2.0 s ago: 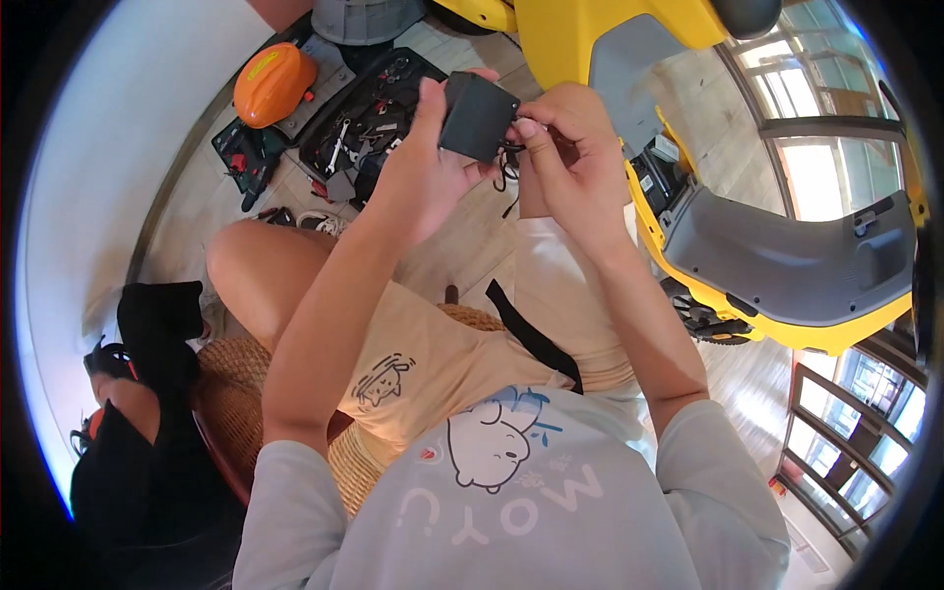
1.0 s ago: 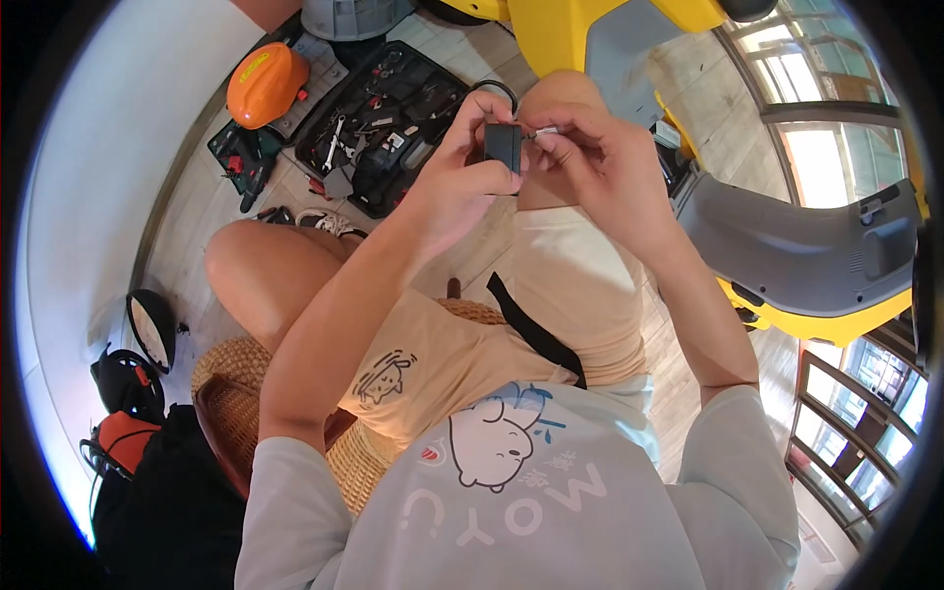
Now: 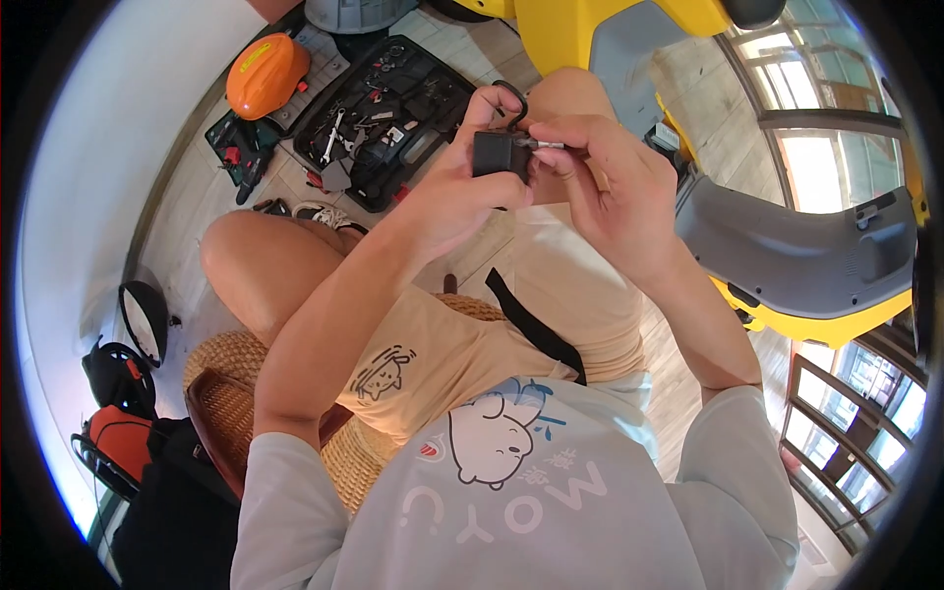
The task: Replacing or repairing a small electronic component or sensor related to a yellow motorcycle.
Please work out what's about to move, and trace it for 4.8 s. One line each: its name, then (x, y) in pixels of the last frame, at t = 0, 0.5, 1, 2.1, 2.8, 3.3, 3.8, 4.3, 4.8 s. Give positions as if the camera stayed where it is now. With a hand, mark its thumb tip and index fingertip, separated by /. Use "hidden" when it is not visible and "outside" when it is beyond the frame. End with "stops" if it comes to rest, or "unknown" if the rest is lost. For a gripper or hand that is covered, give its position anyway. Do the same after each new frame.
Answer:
small black electronic box with cable: (499, 153) (498, 154) (498, 152) (483, 156) (466, 143) (492, 149) (494, 148) (476, 143) (480, 154)
screwdriver bit in silver socket: (543, 145) (538, 141) (533, 138) (514, 153) (520, 143) (524, 135) (521, 139) (503, 125) (503, 102)
left hand: (528, 198)/(520, 106) (527, 201)/(524, 107) (528, 197)/(525, 104) (516, 192)/(512, 125) (494, 168)/(490, 113) (515, 184)/(518, 126) (503, 194)/(523, 132) (500, 175)/(502, 120) (455, 169)/(494, 120)
right hand: (549, 151)/(547, 129) (550, 147)/(546, 127) (546, 144)/(534, 132) (524, 164)/(526, 159) (520, 141)/(512, 122) (534, 128)/(530, 142) (520, 146)/(533, 162) (533, 154)/(534, 131) (516, 118)/(510, 108)

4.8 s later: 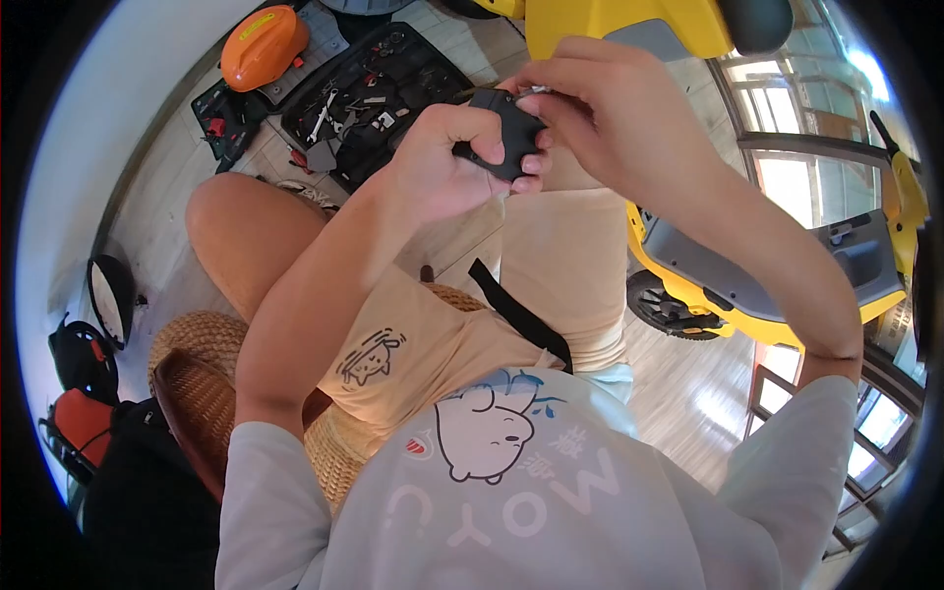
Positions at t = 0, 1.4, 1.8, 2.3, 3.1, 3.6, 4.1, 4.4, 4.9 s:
small black electronic box with cable: (504, 136) (511, 156) (511, 149) (521, 152) (527, 160) (516, 154) (504, 144) (498, 147) (495, 165)
screwdriver bit in silver socket: (533, 90) (544, 122) (548, 126) (561, 134) (577, 146) (546, 143) (526, 132) hidden hidden
left hand: (479, 147)/(520, 106) (450, 182)/(569, 137) (485, 185)/(557, 118) (537, 202)/(556, 133) (546, 207)/(558, 142) (542, 191)/(542, 136) (535, 172)/(527, 123) (522, 168)/(524, 129) (490, 154)/(521, 132)
right hand: (544, 107)/(538, 97) (560, 130)/(541, 106) (563, 138)/(560, 115) (567, 179)/(567, 161) (573, 147)/(573, 143) (546, 145)/(561, 170) (520, 110)/(547, 152) (538, 157)/(538, 131) (533, 146)/(524, 105)

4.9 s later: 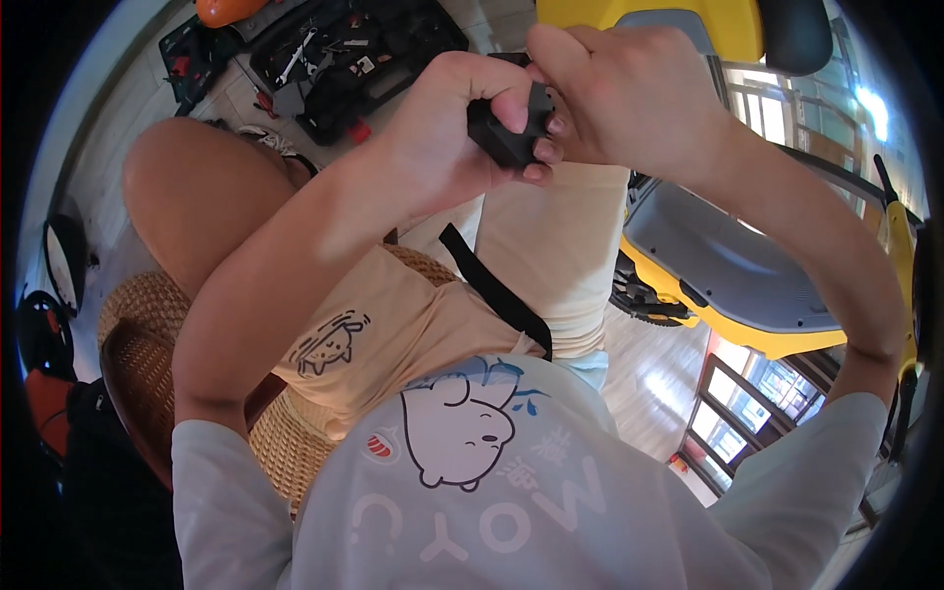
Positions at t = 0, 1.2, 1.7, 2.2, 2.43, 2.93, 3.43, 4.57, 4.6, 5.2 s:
small black electronic box with cable: (510, 128) (528, 115) (530, 120) (537, 116) (536, 104) (468, 9) outside outside outside outside
screwdriver bit in silver socket: hidden (538, 59) (525, 162) (501, 176) (497, 157) (449, 103) outside outside stops
left hand: (508, 114)/(546, 95) (528, 131)/(564, 103) (507, 119)/(572, 92) (511, 106)/(571, 84) (504, 107)/(567, 59) (459, 25)/outside unknown
right hand: (549, 113)/(552, 65) (566, 76)/(573, 66) (597, 113)/(590, 98) (504, 221)/(535, 166) (487, 204)/(518, 168) (442, 122)/(470, 100) outside outside stops

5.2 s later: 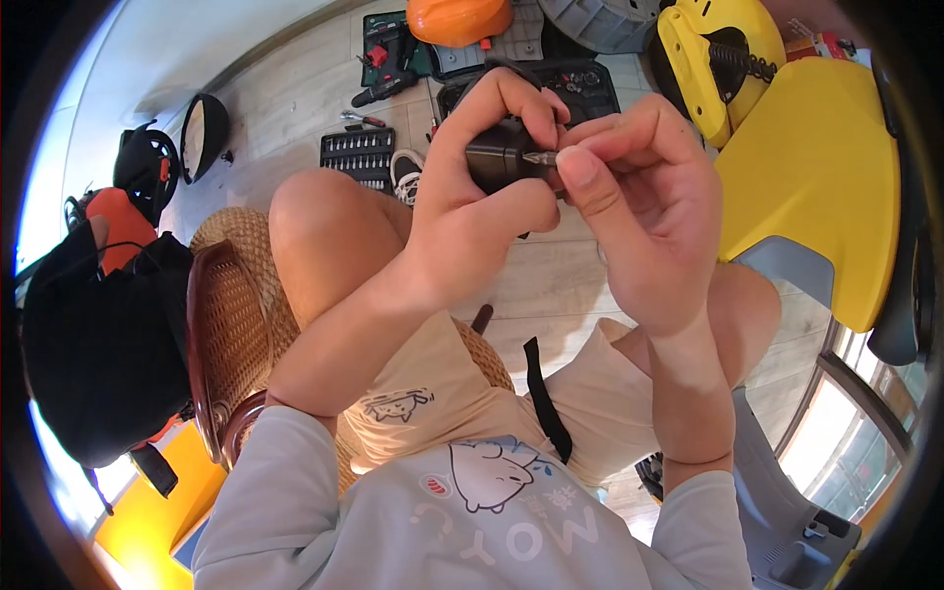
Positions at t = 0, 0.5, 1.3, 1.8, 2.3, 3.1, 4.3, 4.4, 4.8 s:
small black electronic box with cable: (504, 158) (510, 157) (516, 160) (514, 161) (500, 158) (499, 163) (493, 175) (498, 180) (498, 183)
screwdriver bit in silver socket: (546, 158) (550, 159) (559, 167) (553, 163) (560, 149) (554, 150) (544, 178) (546, 179) (552, 190)
left hand: (547, 201)/(540, 134) (545, 185)/(543, 139) (538, 188)/(542, 146) (552, 187)/(544, 153) (547, 183)/(539, 142) (552, 120)/(552, 155) (591, 270)/(528, 177) (598, 270)/(533, 181) (590, 157)/(571, 185)
right hand: (566, 161)/(586, 155) (565, 154)/(583, 178) (569, 154)/(572, 194) (561, 144)/(566, 177) (555, 159)/(559, 143) (568, 144)/(570, 132) (574, 197)/(558, 153) (580, 196)/(559, 154) (581, 183)/(569, 139)

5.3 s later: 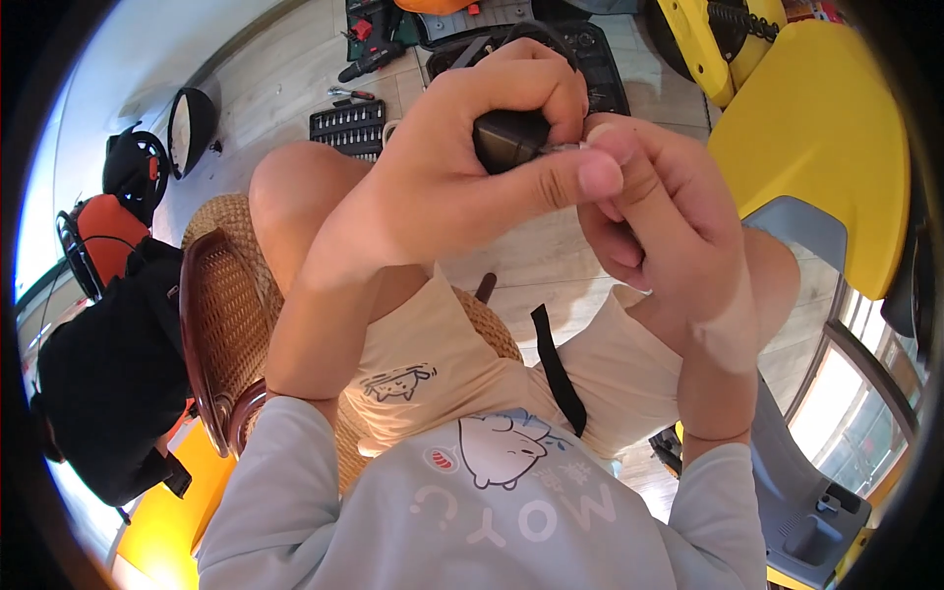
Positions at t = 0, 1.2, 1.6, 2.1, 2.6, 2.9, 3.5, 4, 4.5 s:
small black electronic box with cable: (510, 140) (522, 157) (526, 162) (508, 149) (519, 184) (508, 181) (538, 253) (544, 368) (608, 310)
screwdriver bit in silver socket: (568, 147) (570, 165) (568, 172) (586, 183) (557, 166) (545, 160) hidden hidden (775, 348)
left hand: (615, 194)/(542, 155) (614, 286)/(551, 169) (608, 284)/(549, 170) (605, 180)/(541, 171) (542, 86)/(562, 160) (539, 90)/(550, 152) (595, 196)/(572, 244) (635, 352)/(582, 391) (680, 221)/(654, 315)
right hand: (602, 129)/(563, 182) (586, 189)/(584, 229) (577, 188)/(593, 240) (579, 189)/(580, 207) (565, 183)/(576, 203) (556, 173)/(565, 178) (614, 244)/(625, 228) (629, 383)/(654, 376) (734, 379)/(756, 368)

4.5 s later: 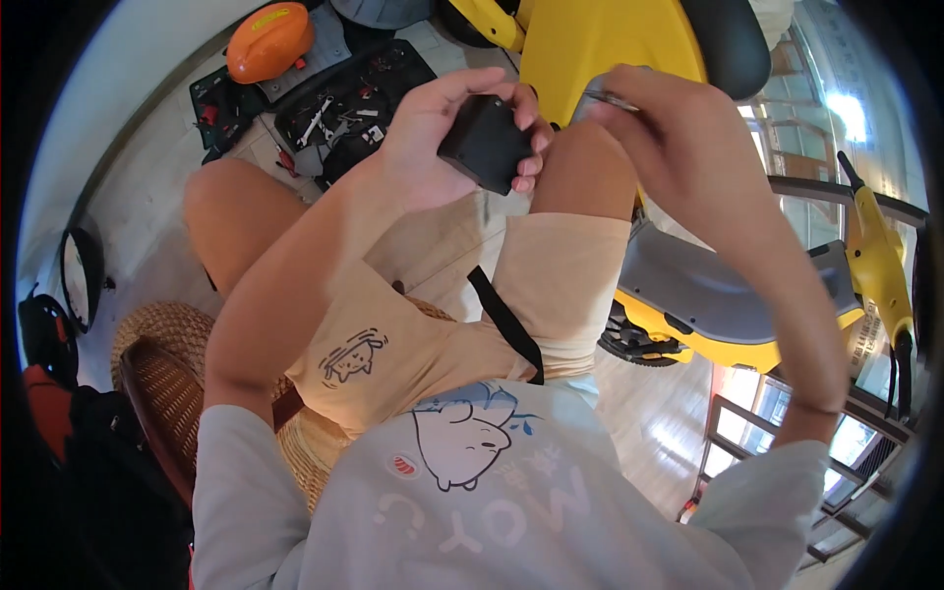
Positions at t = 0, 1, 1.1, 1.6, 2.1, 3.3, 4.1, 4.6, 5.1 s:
small black electronic box with cable: (487, 145) (479, 165) (479, 166) (480, 168) (481, 170) (469, 167) (471, 182) (464, 161) (466, 164)
screwdriver bit in silver socket: (609, 99) (518, 145) (516, 145) (513, 151) (513, 151) hidden hidden (527, 92) (577, 152)
left hand: (499, 66)/(517, 126) (497, 79)/(515, 146) (498, 78)/(517, 143) (503, 90)/(518, 142) (505, 102)/(523, 147) (484, 108)/(520, 121) (491, 121)/(520, 154) (494, 93)/(503, 144) (491, 78)/(560, 131)
right hand: (599, 132)/(612, 124) (531, 154)/(542, 200) (531, 155)/(542, 200) (525, 147)/(536, 198) (513, 148)/(537, 207) (533, 142)/(521, 112) (527, 164)/(525, 138) (542, 131)/(554, 114) (573, 157)/(562, 143)

